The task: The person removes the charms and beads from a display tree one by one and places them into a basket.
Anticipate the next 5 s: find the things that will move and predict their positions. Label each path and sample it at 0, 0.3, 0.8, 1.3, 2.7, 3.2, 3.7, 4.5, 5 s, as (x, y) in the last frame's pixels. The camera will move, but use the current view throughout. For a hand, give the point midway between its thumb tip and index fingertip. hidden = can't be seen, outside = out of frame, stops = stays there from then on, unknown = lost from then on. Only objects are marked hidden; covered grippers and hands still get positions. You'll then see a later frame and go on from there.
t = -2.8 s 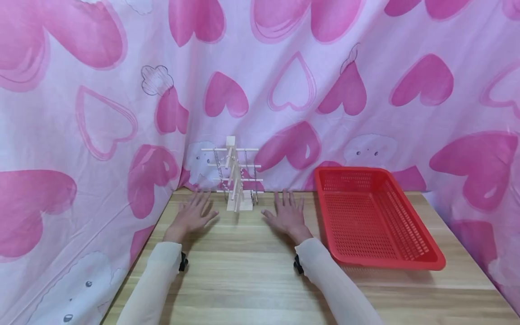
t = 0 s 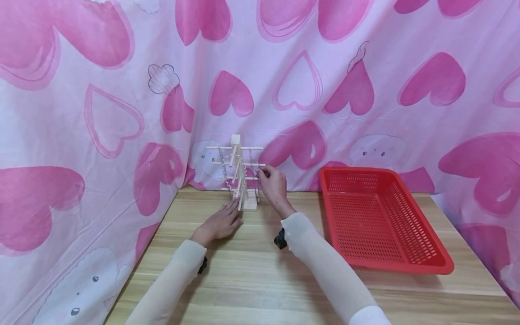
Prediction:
thin chain necklace with silver charm: (261, 186) (261, 186) (263, 186) (267, 186) (280, 177) (287, 173) (298, 170) (317, 162) (331, 159)
right hand: (257, 170) (258, 170) (260, 170) (267, 167) (282, 152) (289, 148) (301, 144) (324, 136) (340, 134)

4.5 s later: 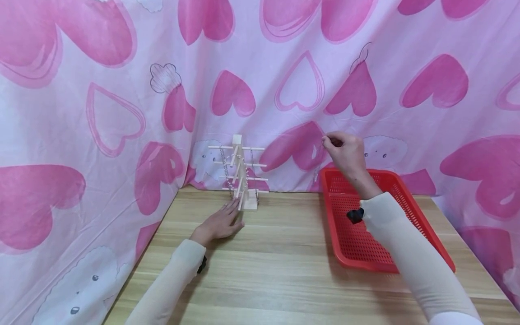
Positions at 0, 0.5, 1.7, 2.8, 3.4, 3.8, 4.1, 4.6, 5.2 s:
thin chain necklace with silver charm: (318, 162) (333, 160) (354, 167) (348, 181) (341, 191) (340, 195) (339, 196) stops
right hand: (326, 137) (342, 135) (365, 145) (357, 162) (348, 174) (348, 178) (347, 182) (347, 193) (343, 199)

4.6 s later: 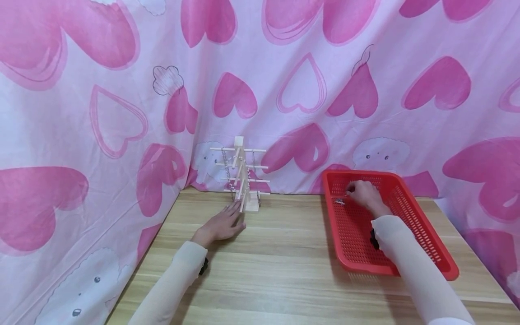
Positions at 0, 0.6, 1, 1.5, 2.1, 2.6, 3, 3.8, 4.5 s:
right hand: (349, 194) (345, 201) (345, 201) (345, 192) (336, 174) (314, 169) (299, 163) (270, 161) (254, 161)

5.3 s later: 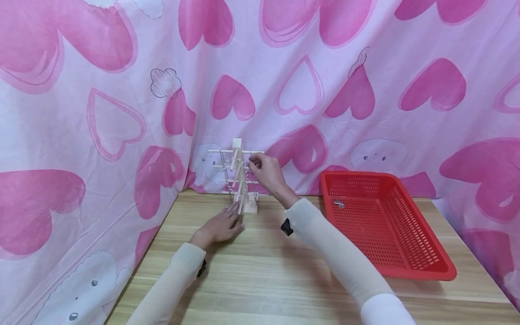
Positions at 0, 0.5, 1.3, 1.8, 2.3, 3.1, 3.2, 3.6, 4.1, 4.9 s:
thin chain necklace with ring pendant: (253, 180) (254, 180) (257, 180) (262, 181) (268, 179) (275, 175) (277, 175) (285, 172) (292, 168) (306, 163)
right hand: (248, 161) (249, 161) (254, 156) (259, 153) (266, 150) (276, 145) (278, 144) (286, 141) (296, 137) (311, 129)

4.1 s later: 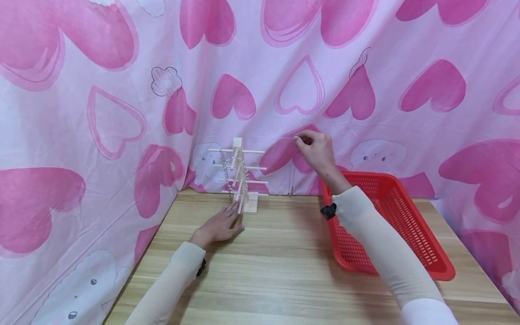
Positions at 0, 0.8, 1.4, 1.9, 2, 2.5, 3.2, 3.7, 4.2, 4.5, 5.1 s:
thin chain necklace with ring pendant: (292, 168) (306, 163) (319, 158) (329, 156) (330, 156) (343, 157) (363, 161) (374, 167) (376, 171) (376, 175) (370, 189)
right hand: (296, 137) (311, 129) (327, 124) (338, 123) (340, 122) (354, 122) (379, 127) (389, 134) (393, 140) (392, 146) (385, 159)

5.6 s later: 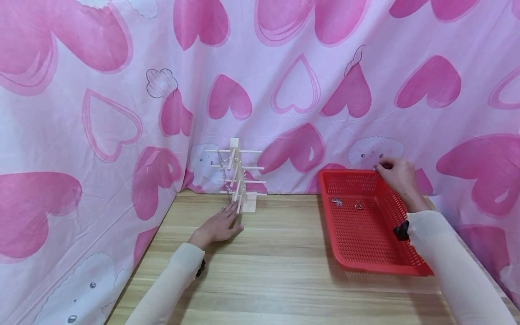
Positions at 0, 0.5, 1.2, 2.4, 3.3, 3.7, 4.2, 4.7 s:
thin chain necklace with ring pendant: (365, 192) (362, 195) (359, 201) (359, 205) stops
right hand: (379, 164) (377, 174) (369, 183) (366, 197) (348, 185) (326, 179) (290, 172) (256, 167)

